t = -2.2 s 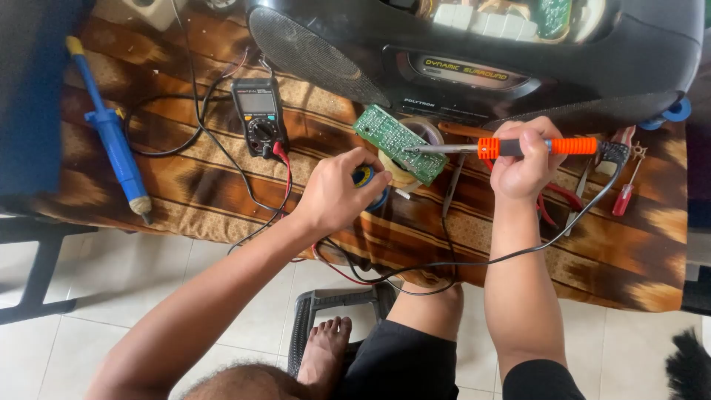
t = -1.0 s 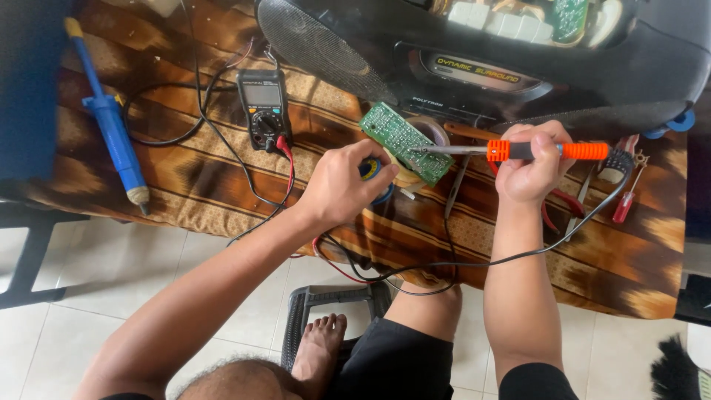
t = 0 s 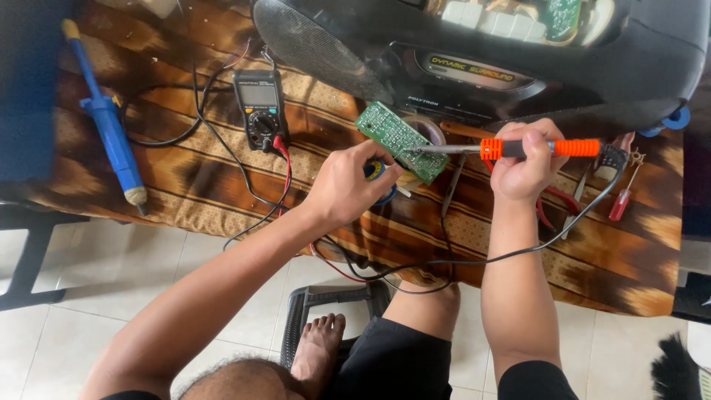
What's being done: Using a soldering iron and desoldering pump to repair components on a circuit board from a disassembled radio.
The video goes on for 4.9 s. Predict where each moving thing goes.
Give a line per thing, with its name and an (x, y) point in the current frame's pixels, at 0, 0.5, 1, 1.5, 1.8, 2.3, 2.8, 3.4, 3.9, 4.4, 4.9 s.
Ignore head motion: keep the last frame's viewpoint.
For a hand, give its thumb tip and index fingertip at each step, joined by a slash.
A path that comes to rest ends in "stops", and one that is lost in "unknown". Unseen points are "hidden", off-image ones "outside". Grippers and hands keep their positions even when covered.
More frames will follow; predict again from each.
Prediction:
orange-handled soldering iron: (504, 149) (501, 151) (500, 151) (498, 152) (498, 152) (498, 153) (499, 154) (498, 153) (498, 171) (492, 198) (487, 202)
blue solder spool with yellow label: (377, 178) (370, 179) (369, 181) (372, 181) (371, 181) (371, 179) (374, 180) (369, 180) (347, 178) (363, 171) (373, 166)
left hand: (401, 174)/(390, 166) (390, 177)/(381, 161) (386, 177)/(378, 168) (390, 177)/(381, 171) (389, 176)/(380, 171) (389, 175)/(381, 171) (392, 177)/(385, 173) (389, 173)/(382, 165) (354, 150)/(355, 153) (376, 167)/(371, 163) (380, 164)/(371, 163)
right hand: (527, 132)/(509, 142) (523, 135)/(501, 144) (520, 135)/(501, 145) (516, 136)/(501, 147) (517, 137)/(501, 146) (516, 137)/(500, 146) (517, 138)/(506, 149) (517, 139)/(504, 149) (518, 162)/(510, 171) (509, 195)/(498, 193) (505, 201)/(494, 197)

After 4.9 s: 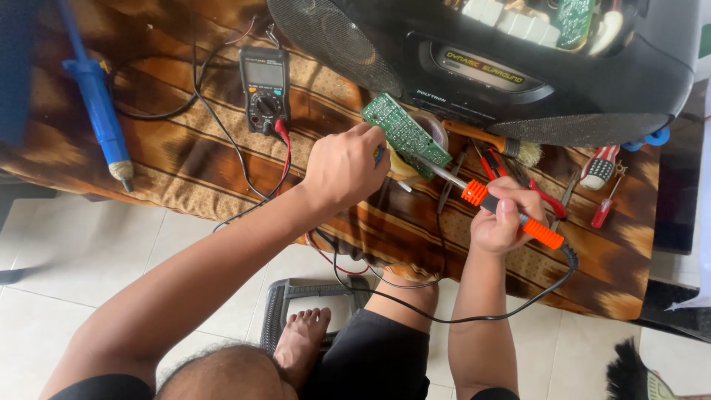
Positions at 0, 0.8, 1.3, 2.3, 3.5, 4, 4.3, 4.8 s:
blue solder spool with yellow label: (377, 157) (384, 158) (385, 158) (382, 153) (389, 157) (256, 135) (196, 117) (199, 127)
left hand: (384, 155)/(375, 153) (388, 158)/(378, 155) (388, 158)/(378, 153) (388, 152)/(376, 147) (393, 160)/(382, 152) (270, 122)/(264, 123) (218, 109)/(188, 99) (99, 72)/(54, 60)

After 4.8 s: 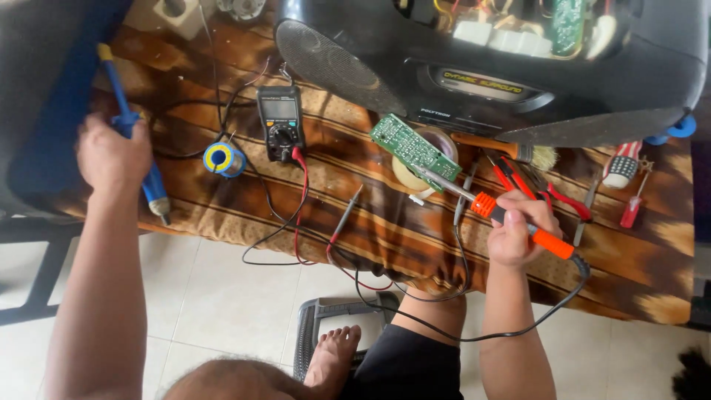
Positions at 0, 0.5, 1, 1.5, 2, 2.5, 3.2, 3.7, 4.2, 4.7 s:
orange-handled soldering iron: (495, 212) (517, 210) (545, 182) (430, 222) (423, 196) (509, 209) (499, 214) stops
blue desoldering pump: (131, 133) (124, 142) (197, 202) (340, 282) (346, 263) (312, 85) (328, 91) (329, 92) (333, 93) (340, 97)
left hand: (140, 123)/(104, 117) (141, 131)/(137, 134) (239, 210)/(216, 208) (337, 262)/(360, 230) (366, 262)/(372, 234) (268, 59)/(345, 62) (285, 84)/(343, 67) (287, 89)/(345, 66) (291, 89)/(347, 67) (304, 91)/(352, 84)
right hand: (515, 213)/(504, 207) (541, 213)/(526, 211) (559, 198)/(561, 173) (448, 252)/(422, 215) (445, 233)/(423, 185) (534, 220)/(512, 201) (522, 220)/(500, 207) stops

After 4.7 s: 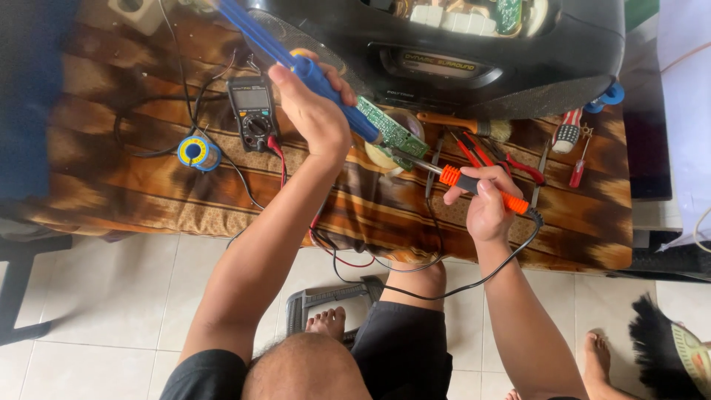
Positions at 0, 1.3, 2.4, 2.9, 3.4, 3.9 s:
orange-handled soldering iron: (462, 181) (456, 185) (459, 184) (488, 170) (464, 159) (388, 179)
blue desoldering pump: (306, 72) (298, 146) (293, 143) (335, 179) (357, 228) (337, 238)
left hand: (271, 69)/(317, 62) (314, 159)/(292, 143) (309, 156)/(290, 143) (351, 202)/(338, 180) (336, 242)/(347, 218) (363, 233)/(372, 227)
right hand: (483, 181)/(463, 174) (474, 191)/(457, 177) (483, 189)/(462, 175) (523, 185)/(499, 158) (504, 178)/(469, 148) (411, 204)/(382, 178)

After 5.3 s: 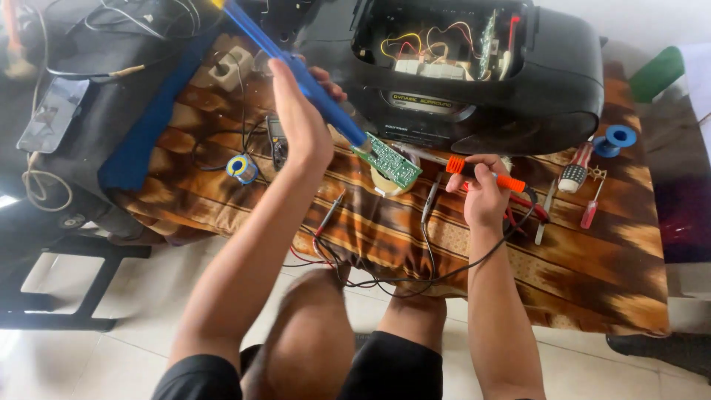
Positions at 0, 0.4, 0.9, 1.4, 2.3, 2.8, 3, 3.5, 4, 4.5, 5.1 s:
orange-handled soldering iron: (465, 169) (466, 172) (465, 177) (452, 180) stops
blue desoldering pump: (298, 76) (299, 76) (309, 69) (306, 74) (313, 76) stops
left hand: (272, 61)/(304, 61) (280, 79)/(302, 56) (284, 78)/(326, 60) (285, 82)/(325, 64) (293, 84)/(332, 69) stops
right hand: (478, 165)/(466, 164) (480, 168)/(468, 170) (480, 173)/(472, 176) (465, 176)/(458, 177) stops

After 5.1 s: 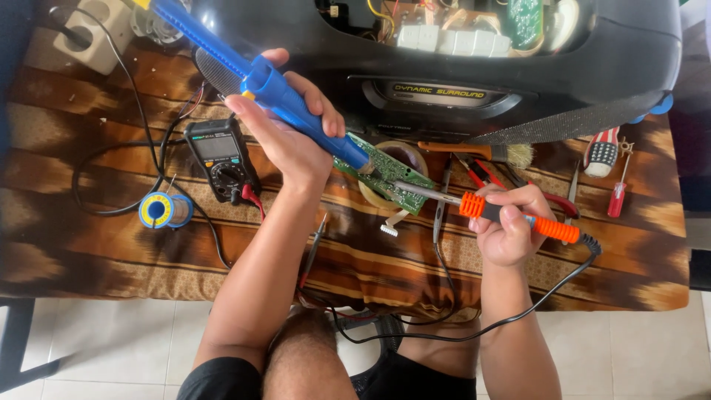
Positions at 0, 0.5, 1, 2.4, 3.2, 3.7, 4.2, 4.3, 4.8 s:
orange-handled soldering iron: (487, 210) (486, 206) (487, 206) (553, 218) outside (499, 207) (497, 203) (495, 206) (496, 218)
blue desoldering pump: (262, 80) (263, 80) (272, 81) (409, 291) outside (3, 239) (165, 170) (165, 168) (246, 109)
left hand: (230, 104)/(291, 59) (227, 104)/(290, 58) (235, 110)/(301, 62) (345, 323)/(393, 282) (398, 382)/(411, 351) outside (69, 162)/(115, 121) (49, 164)/(110, 114) (191, 140)/(265, 73)
right hand: (508, 208)/(493, 205) (508, 202)/(493, 202) (509, 203)/(493, 203) (612, 245)/(614, 184) outside/(430, 390) (551, 223)/(509, 189) (543, 213)/(504, 191) (547, 217)/(499, 188) (522, 225)/(502, 205)

